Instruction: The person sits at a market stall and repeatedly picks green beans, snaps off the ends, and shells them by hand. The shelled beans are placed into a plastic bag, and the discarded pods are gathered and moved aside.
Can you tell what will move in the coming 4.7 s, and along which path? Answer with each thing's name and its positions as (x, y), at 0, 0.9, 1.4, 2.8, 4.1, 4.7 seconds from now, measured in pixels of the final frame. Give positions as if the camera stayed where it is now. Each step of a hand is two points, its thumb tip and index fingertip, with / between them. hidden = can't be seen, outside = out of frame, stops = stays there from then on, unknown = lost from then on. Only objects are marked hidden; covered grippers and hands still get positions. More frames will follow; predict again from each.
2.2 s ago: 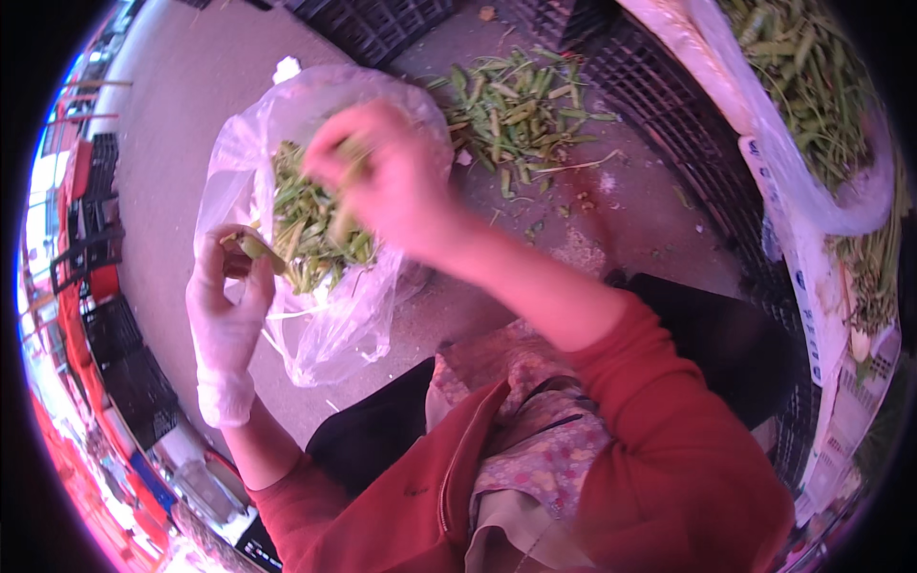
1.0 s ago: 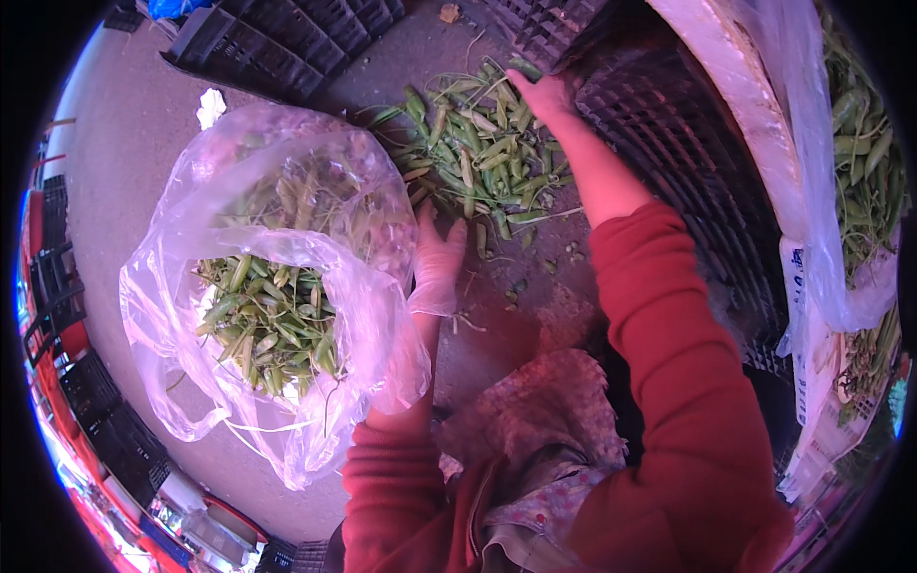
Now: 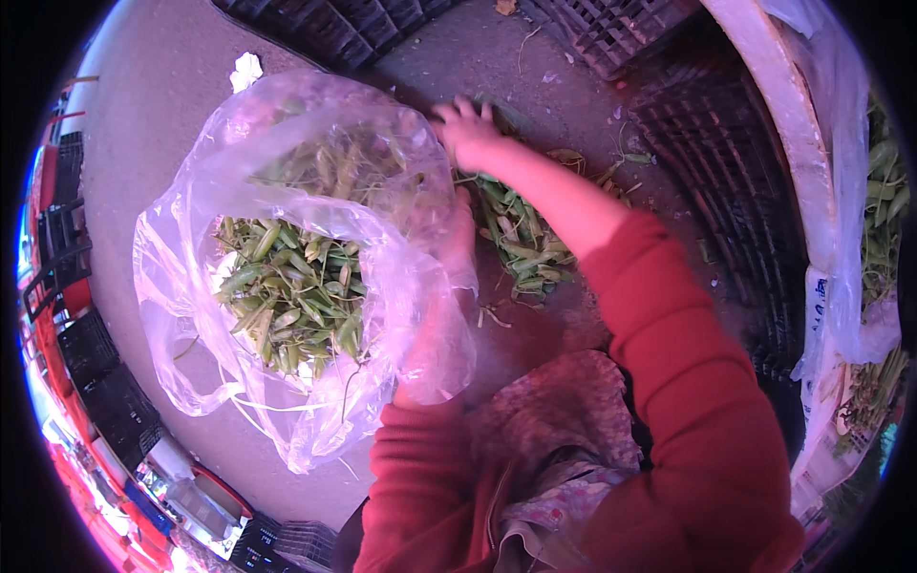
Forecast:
pile of green pea pods: (519, 222) (553, 233) (629, 267) hidden hidden hidden
small handful of pea pods: hidden hidden hidden (552, 301) (527, 293) (535, 312)
left hand: (457, 194)/(424, 188) (516, 204)/(468, 197) (618, 215)/(592, 190) (546, 317)/(544, 275) (507, 283)/(506, 272) (539, 323)/(531, 316)
right hand: (442, 150)/(429, 127) (557, 192)/(567, 177) (646, 238)/(632, 199) (659, 239)/(676, 224) (606, 274)/(608, 261) (537, 331)/(541, 308)

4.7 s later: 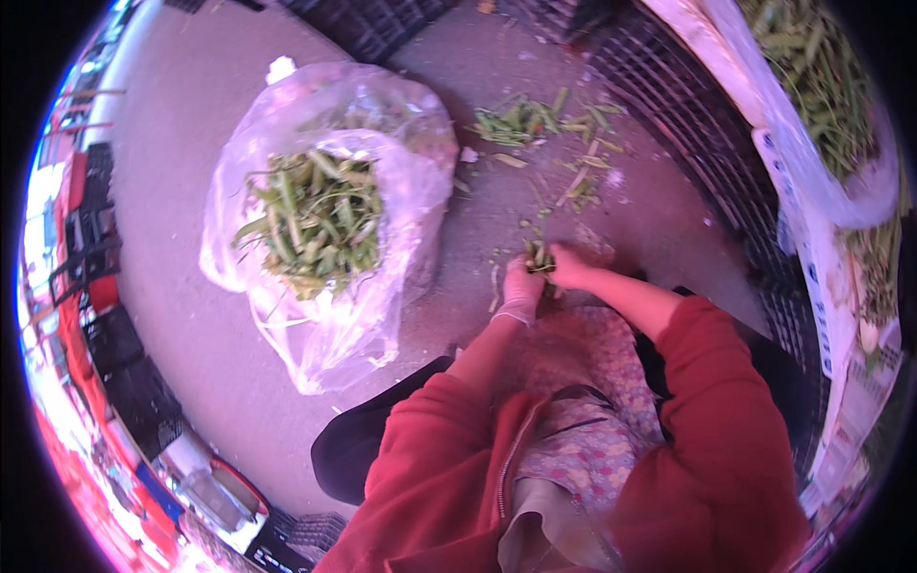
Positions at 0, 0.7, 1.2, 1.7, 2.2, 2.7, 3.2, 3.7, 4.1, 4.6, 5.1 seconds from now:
small handful of pea pods: (539, 259) (258, 227) hidden hidden hidden hidden hidden hidden hidden hidden hidden
bunch of green pea pods: (519, 122) (519, 122) (519, 122) (519, 122) (519, 122) (519, 122) (519, 122) (519, 122) (501, 139) (516, 138) (265, 200)
pod scraps with a pale stalk: hidden (592, 189) (592, 189) (578, 183) (591, 180) (530, 215) (540, 213) (454, 199) hidden hidden hidden
left hand: (543, 270)/(535, 264) (264, 249)/(250, 203) (478, 300)/(491, 256) (537, 222)/(539, 224) (530, 224)/(535, 224) (513, 198)/(525, 207) (532, 201)/(537, 210) (458, 192)/(452, 198) (472, 148)/(481, 159) (511, 146)/(508, 139) (268, 217)/(237, 207)
right hand: (541, 275)/(544, 255) (271, 259)/(253, 201) (544, 116)/(546, 106) (587, 172)/(586, 159) (589, 187)/(581, 176) (565, 161)/(563, 149) (581, 143)/(595, 115) (572, 112)/(578, 91) (515, 127)/(501, 108) (527, 147)/(511, 126) (294, 244)/(270, 176)

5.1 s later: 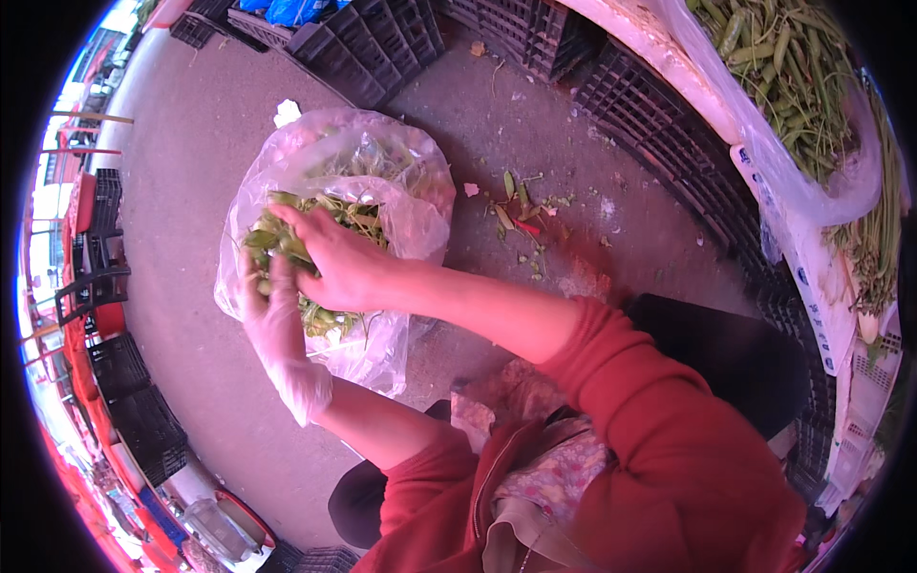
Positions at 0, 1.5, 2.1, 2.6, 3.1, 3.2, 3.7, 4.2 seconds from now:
few leftover pea pods: (513, 203) (517, 222) hidden hidden hidden hidden hidden hidden
pale pea pod: hidden (518, 189) (518, 189) (518, 196) (565, 231) (563, 225) (557, 194) (344, 244)
left hand: (283, 256)/(253, 245) (507, 207)/(512, 208) (278, 253)/(261, 253) (526, 241)/(526, 229) (506, 246)/(506, 239) (504, 247)/(502, 244) (521, 231)/(516, 231) (289, 241)/(234, 245)
right hand: (307, 281)/(284, 218) (513, 225)/(512, 206) (338, 283)/(313, 248) (528, 201)/(528, 190) (565, 237)/(574, 232) (556, 231)/(567, 229) (546, 196)/(554, 198) (372, 209)/(360, 172)

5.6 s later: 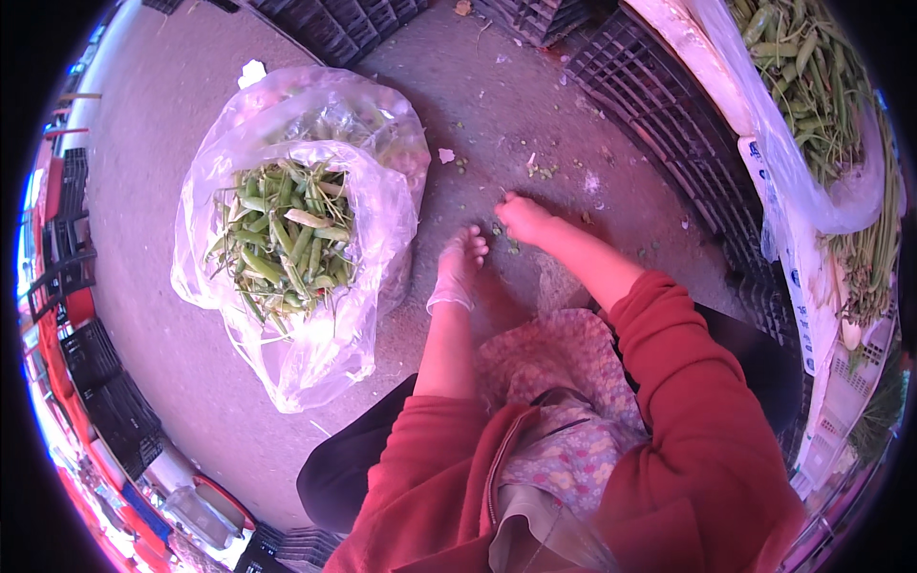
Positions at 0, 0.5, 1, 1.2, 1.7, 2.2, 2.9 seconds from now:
handful of shelled peas: (470, 249) (460, 234) (468, 217) (471, 217) (473, 222) (472, 217) (444, 225)
left hand: (463, 228)/(476, 230) (445, 218)/(457, 218) (449, 204)/(464, 203) (456, 200)/(471, 203) (462, 207)/(477, 206) (462, 199)/(475, 194) (433, 206)/(446, 198)
right hand: (506, 225)/(507, 220) (455, 175)/(460, 167) (479, 187)/(476, 187) (580, 113)/(585, 118) (591, 120)/(599, 126) (543, 182)/(549, 177) (536, 168)/(539, 164)

